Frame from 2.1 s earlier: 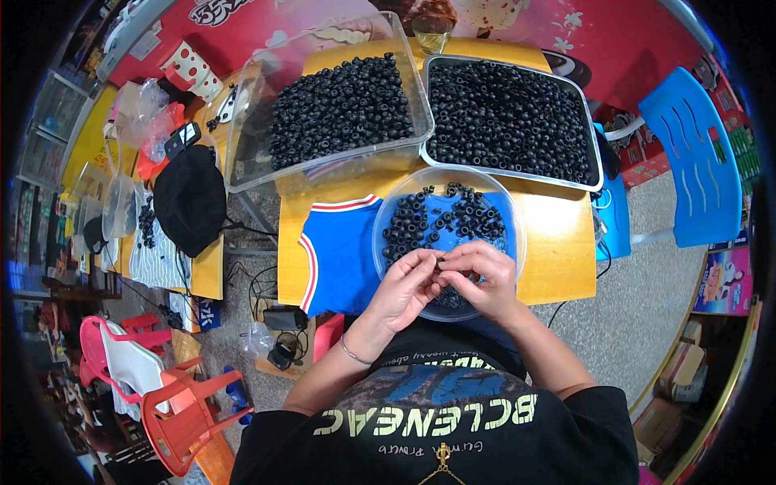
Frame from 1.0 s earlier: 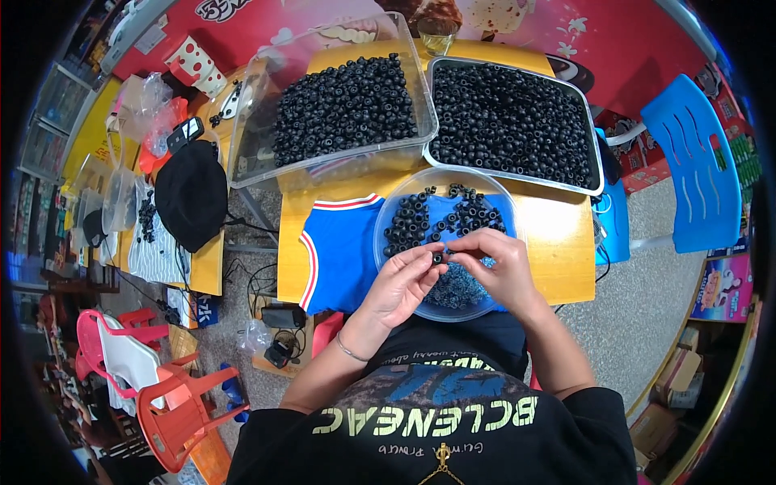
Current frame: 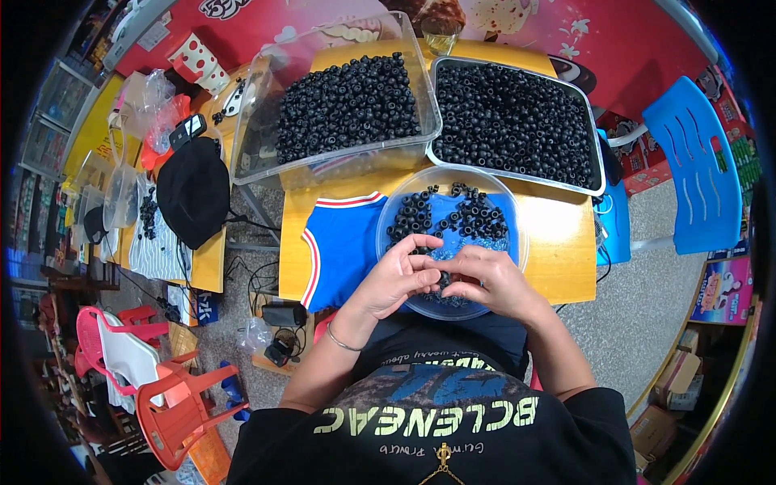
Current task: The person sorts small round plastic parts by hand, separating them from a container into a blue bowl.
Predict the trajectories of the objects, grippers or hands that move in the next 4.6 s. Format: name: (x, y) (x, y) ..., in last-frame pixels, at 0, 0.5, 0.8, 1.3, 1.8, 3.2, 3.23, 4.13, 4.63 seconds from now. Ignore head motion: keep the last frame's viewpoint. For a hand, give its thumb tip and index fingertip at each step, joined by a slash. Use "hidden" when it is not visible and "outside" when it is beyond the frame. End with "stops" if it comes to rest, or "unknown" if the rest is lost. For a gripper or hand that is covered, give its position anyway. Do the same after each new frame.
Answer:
left hand: (438, 264)/(442, 237) (446, 265)/(446, 231) (358, 136)/(351, 130) (430, 248)/(435, 240) (434, 249)/(438, 237) (450, 263)/(445, 260) (449, 263)/(446, 259) (438, 256)/(444, 248) (436, 251)/(447, 245)
right hand: (449, 289)/(446, 264) (448, 287)/(444, 260) (465, 243)/(464, 225) (453, 246)/(456, 242) (454, 252)/(457, 246) (465, 260)/(466, 253) (468, 257)/(468, 251) (456, 265)/(461, 257) (440, 203)/(435, 197)

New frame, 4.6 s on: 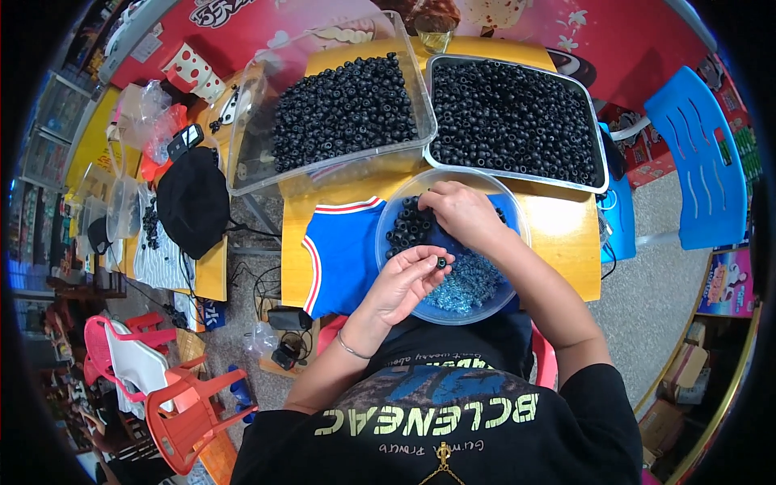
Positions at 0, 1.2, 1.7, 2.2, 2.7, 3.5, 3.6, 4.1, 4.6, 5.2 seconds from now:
black round plastic part: (441, 262) (439, 258) (439, 265) (443, 292) hidden hidden hidden hidden hidden hidden
black round plastic part: hidden hidden hidden hidden hidden (429, 233) (425, 235) (430, 241) (435, 246) (433, 252)
left hand: (436, 255)/(446, 249) (429, 253)/(434, 244) (429, 259)/(434, 251) (440, 286)/(440, 244) (396, 183)/(392, 173) (428, 228)/(435, 219) (422, 229)/(432, 221) (423, 236)/(428, 229) (428, 240)/(436, 233) (426, 241)/(432, 238)
right hand: (439, 205)/(434, 199) (455, 263)/(453, 252) (452, 275)/(452, 260) (445, 298)/(439, 279) (459, 228)/(457, 220) (457, 240)/(455, 236) (453, 252)/(453, 243) (454, 242)/(458, 233) (467, 228)/(469, 225) (476, 242)/(464, 256)

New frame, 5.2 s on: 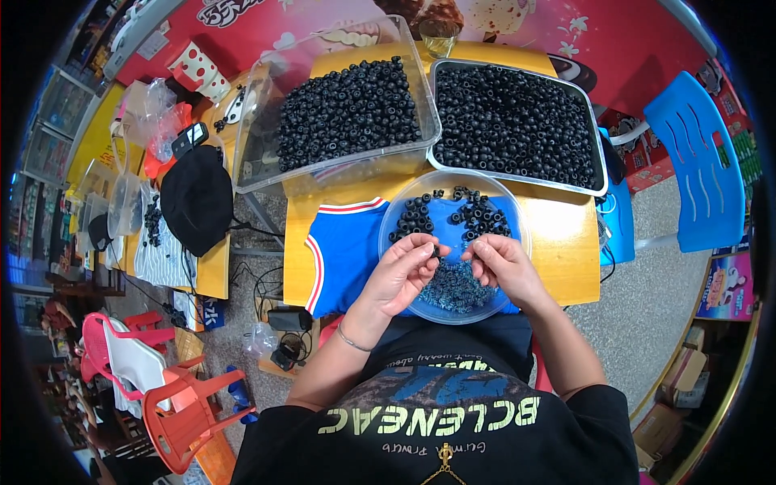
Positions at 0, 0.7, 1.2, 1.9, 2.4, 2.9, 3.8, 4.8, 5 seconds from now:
black round plastic part: (436, 252) (444, 259) (435, 258) (446, 264) (448, 266) (446, 265) stops
small black plastic cap: hidden hidden (474, 251) (460, 269) hidden hidden hidden hidden hidden
left hand: (429, 241)/(435, 238) (435, 255)/(445, 241) (424, 253)/(438, 241) (434, 260)/(440, 249) stops
right hand: (478, 242)/(466, 256) (480, 247)/(471, 235) (474, 253)/(465, 234) (459, 273)/(468, 260) (456, 277)/(466, 262) (459, 276)/(463, 263) (457, 276)/(468, 270) (454, 274)/(463, 266) (453, 278)/(459, 264)

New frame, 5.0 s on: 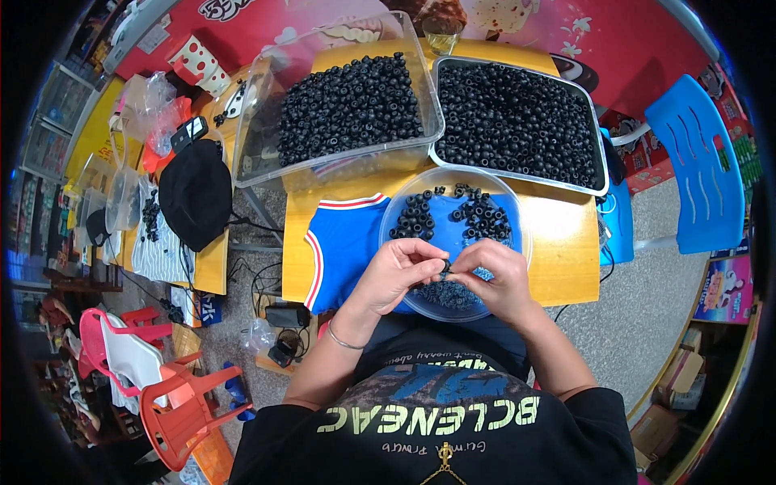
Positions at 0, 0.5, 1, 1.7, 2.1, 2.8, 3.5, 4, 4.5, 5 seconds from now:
black round plastic part: (445, 267) (450, 282) hidden hidden hidden hidden hidden hidden hidden hidden
black round plastic part: hidden hidden hidden (449, 235) (452, 251) (450, 254) (450, 274) (437, 254) (433, 253) hidden
left hand: (439, 259)/(445, 248) (450, 275)/(452, 234) (366, 138)/(362, 125) (451, 239)/(444, 221) (448, 246)/(448, 239) (451, 260)/(450, 244) (450, 277)/(451, 265) (432, 267)/(433, 254) (430, 250)/(434, 238) (452, 259)/(450, 240)
right hand: (454, 276)/(460, 261) (454, 292)/(451, 272) (472, 235)/(469, 211) (458, 243)/(453, 216) (461, 254)/(459, 239) (468, 257)/(469, 250) (460, 275)/(460, 266) (492, 257)/(493, 248) (475, 240)/(481, 234) (466, 247)/(462, 243)

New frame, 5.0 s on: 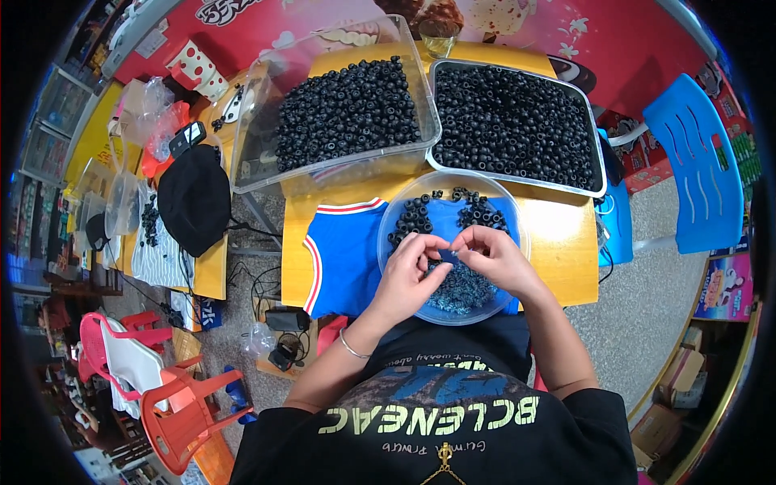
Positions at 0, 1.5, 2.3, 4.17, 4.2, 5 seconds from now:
small translucent blue insert: (455, 252) (460, 265) (479, 255) hidden hidden hidden
left hand: (450, 263)/(448, 244) (460, 260)/(454, 271) (446, 251)/(454, 250) (438, 260)/(447, 250) stops
right hand: (464, 251)/(460, 247) (471, 268)/(473, 260) (490, 248)/(487, 241) (465, 268)/(469, 259) (464, 270)/(469, 260) (449, 290)/(456, 269)

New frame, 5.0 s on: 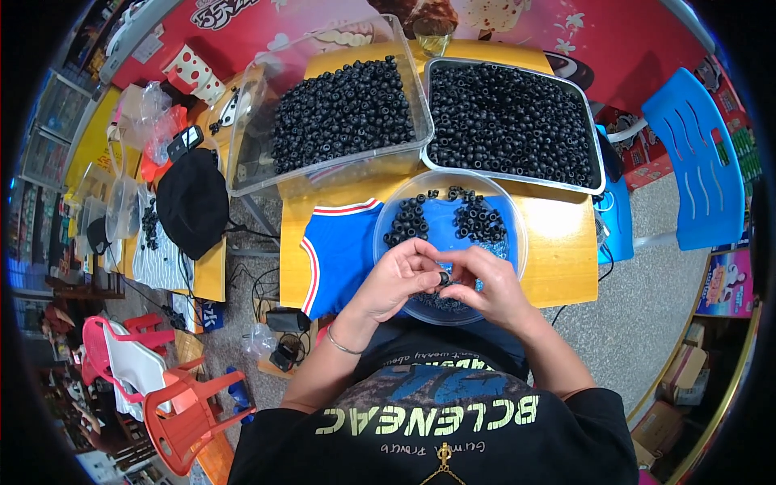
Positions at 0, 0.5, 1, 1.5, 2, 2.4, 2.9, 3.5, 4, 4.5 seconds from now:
black round plastic part: (444, 278) (442, 298) (442, 288) (443, 290) (447, 287) hidden hidden hidden hidden hidden
left hand: (438, 272)/(439, 253) (442, 293)/(444, 263) (438, 279)/(433, 259) (439, 281)/(433, 255) (442, 282)/(437, 254) (335, 133)/(330, 127) (428, 254)/(433, 242) (452, 267)/(450, 248) (457, 263)/(447, 254) (446, 257)/(449, 266)
right hand: (444, 290)/(452, 269) (441, 312)/(444, 290) (442, 299)/(441, 273) (442, 298)/(442, 276) (443, 297)/(438, 270) (469, 251)/(469, 237) (455, 254)/(452, 245) (458, 260)/(452, 254) stops

